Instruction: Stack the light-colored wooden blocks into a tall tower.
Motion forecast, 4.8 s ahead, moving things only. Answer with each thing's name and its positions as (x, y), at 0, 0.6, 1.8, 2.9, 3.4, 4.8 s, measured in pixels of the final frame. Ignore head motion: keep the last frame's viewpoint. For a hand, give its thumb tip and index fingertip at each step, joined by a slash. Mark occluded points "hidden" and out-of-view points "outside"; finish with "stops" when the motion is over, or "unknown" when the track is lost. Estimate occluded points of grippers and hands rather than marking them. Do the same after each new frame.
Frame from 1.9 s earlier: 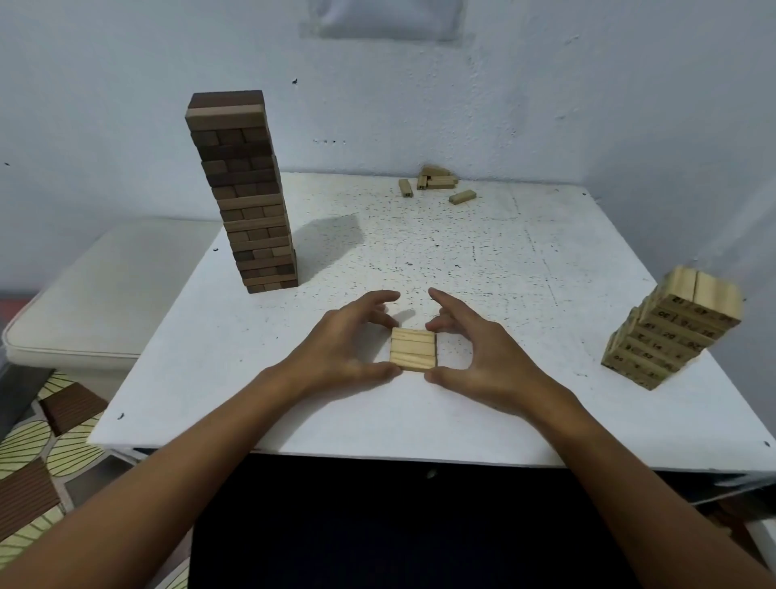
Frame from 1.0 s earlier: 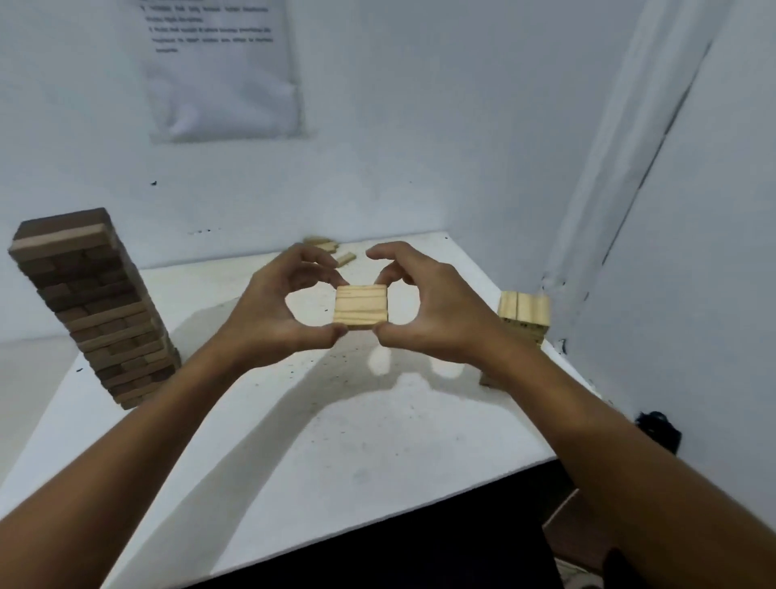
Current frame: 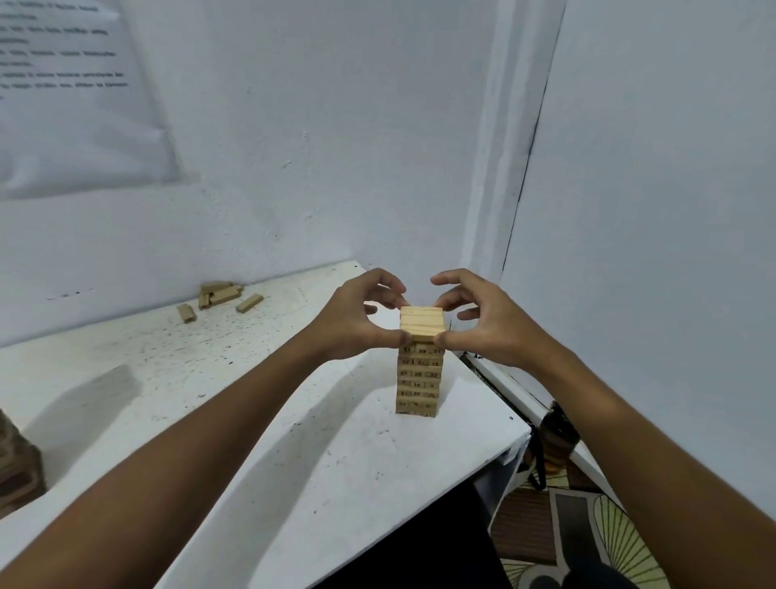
left hand: (414, 338)/(405, 296) (414, 340)/(406, 300) (410, 350)/(404, 306) (411, 298)/(407, 300) (394, 302)/(441, 307) (379, 298)/(401, 312)
right hand: (432, 339)/(431, 283) (430, 342)/(431, 285) (431, 347)/(431, 287) (455, 334)/(433, 325) (461, 306)/(414, 345) (465, 321)/(434, 318)

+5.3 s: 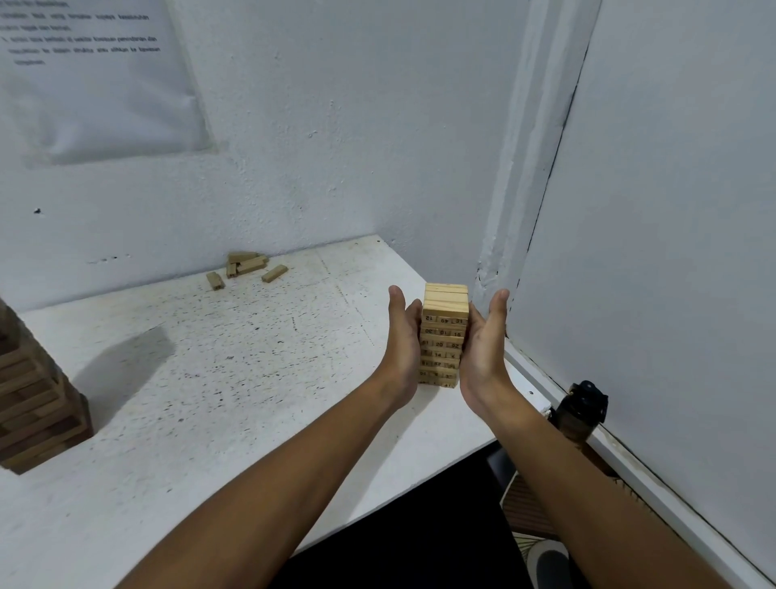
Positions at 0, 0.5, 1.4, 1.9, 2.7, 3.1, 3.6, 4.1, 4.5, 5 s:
set of three light wooden blocks: hidden hidden hidden hidden (236, 275) (229, 294) (224, 361) (239, 440) (249, 447) (250, 445)

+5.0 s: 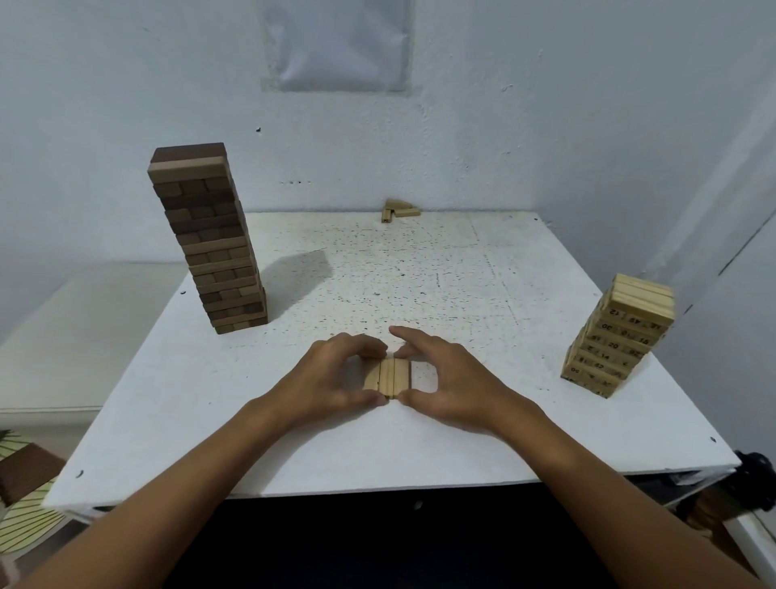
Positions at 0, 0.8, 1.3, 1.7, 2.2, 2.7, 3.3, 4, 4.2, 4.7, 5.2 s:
set of three light wooden blocks: (389, 376) (387, 378) (387, 377) (386, 379) (435, 274) (626, 244) (656, 280) (650, 288) stops
left hand: (386, 398)/(390, 350) (387, 399)/(381, 348) (385, 400)/(377, 346) (383, 400)/(373, 339) (430, 301)/(417, 235) (608, 267)/(605, 199) (637, 295)/(641, 237) (633, 302)/(642, 245) (633, 302)/(643, 247) (631, 302)/(641, 250) (637, 297)/(644, 247)
right hand: (398, 393)/(391, 325) (400, 398)/(392, 326) (395, 399)/(388, 321) (394, 399)/(381, 330) (437, 300)/(431, 217) (616, 266)/(627, 184) (652, 301)/(663, 232) (647, 308)/(657, 239) (646, 307)/(657, 241) (645, 306)/(655, 239) (656, 284)/(660, 232)

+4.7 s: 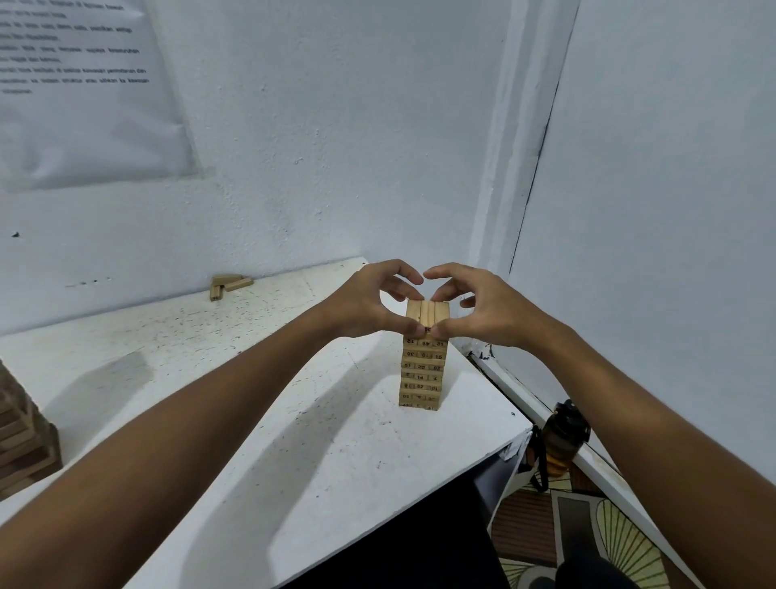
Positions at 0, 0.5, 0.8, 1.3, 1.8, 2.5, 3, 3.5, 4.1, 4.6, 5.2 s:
left hand: (421, 328)/(419, 283) (423, 323)/(419, 282) (421, 330)/(420, 285) (421, 330)/(420, 287) (420, 328)/(423, 286) (424, 329)/(424, 286) (400, 301)/(397, 278) (235, 342)/(229, 318) (209, 367)/(203, 348) (223, 309)/(222, 298) (217, 309)/(218, 314)
right hand: (431, 329)/(423, 274) (432, 310)/(424, 268) (435, 326)/(425, 273) (434, 326)/(424, 272) (435, 327)/(425, 270) (435, 331)/(428, 265) (420, 283)/(418, 251) (264, 298)/(258, 272) (237, 333)/(235, 315) (231, 292)/(228, 272) (229, 292)/(232, 287)

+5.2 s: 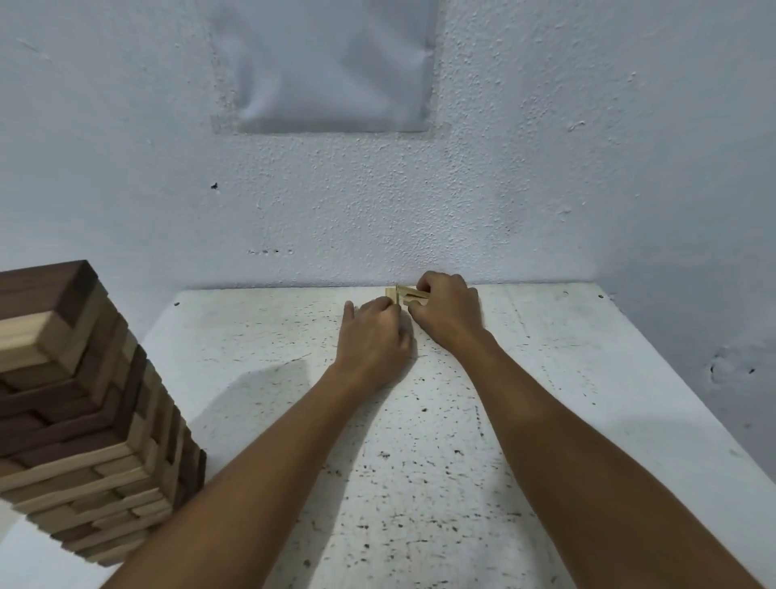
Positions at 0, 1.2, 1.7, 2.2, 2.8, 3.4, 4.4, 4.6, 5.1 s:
set of three light wooden blocks: (406, 295) outside outside outside outside outside outside outside outside
left hand: (400, 324)/(397, 328) outside outside outside outside outside outside/(361, 578) outside outside
right hand: (414, 300)/(418, 292) outside/(433, 581) outside outside outside outside outside/(470, 542) outside/(456, 556) outside/(436, 588)

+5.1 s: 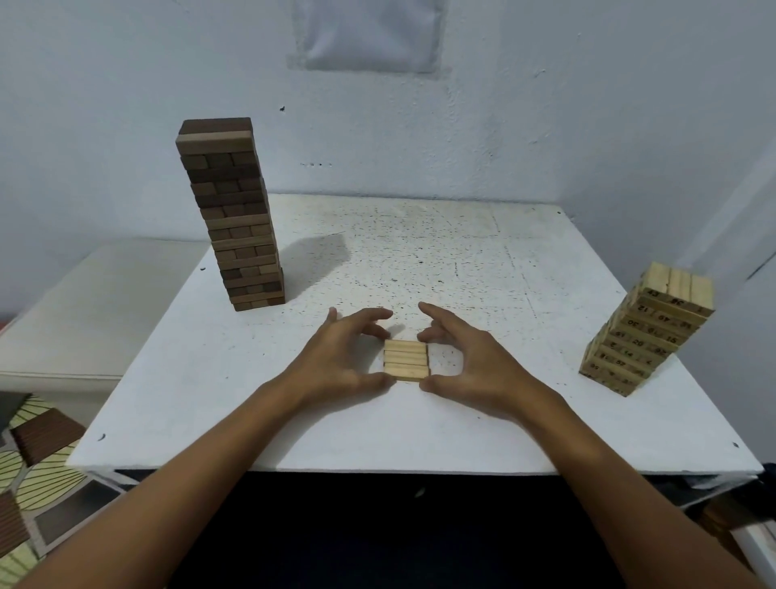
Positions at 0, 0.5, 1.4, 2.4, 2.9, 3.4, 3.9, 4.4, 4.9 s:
set of three light wooden blocks: (406, 359) (406, 358) (404, 361) (405, 359) (407, 353) (510, 221) (703, 244) (700, 270) (699, 274)
left hand: (391, 376)/(394, 315) (402, 370)/(389, 311) (369, 297)/(379, 284) (390, 379)/(387, 307) (393, 371)/(391, 302) (480, 244)/(483, 162) (667, 261)/(674, 193) (670, 285)/(676, 221) (678, 289)/(676, 229)
right hand: (421, 385)/(419, 304) (408, 365)/(422, 298) (439, 301)/(445, 280) (416, 383)/(422, 294) (417, 375)/(422, 286) (514, 251)/(535, 140) (695, 274)/(736, 179) (695, 295)/(733, 213) (690, 299)/(731, 217)

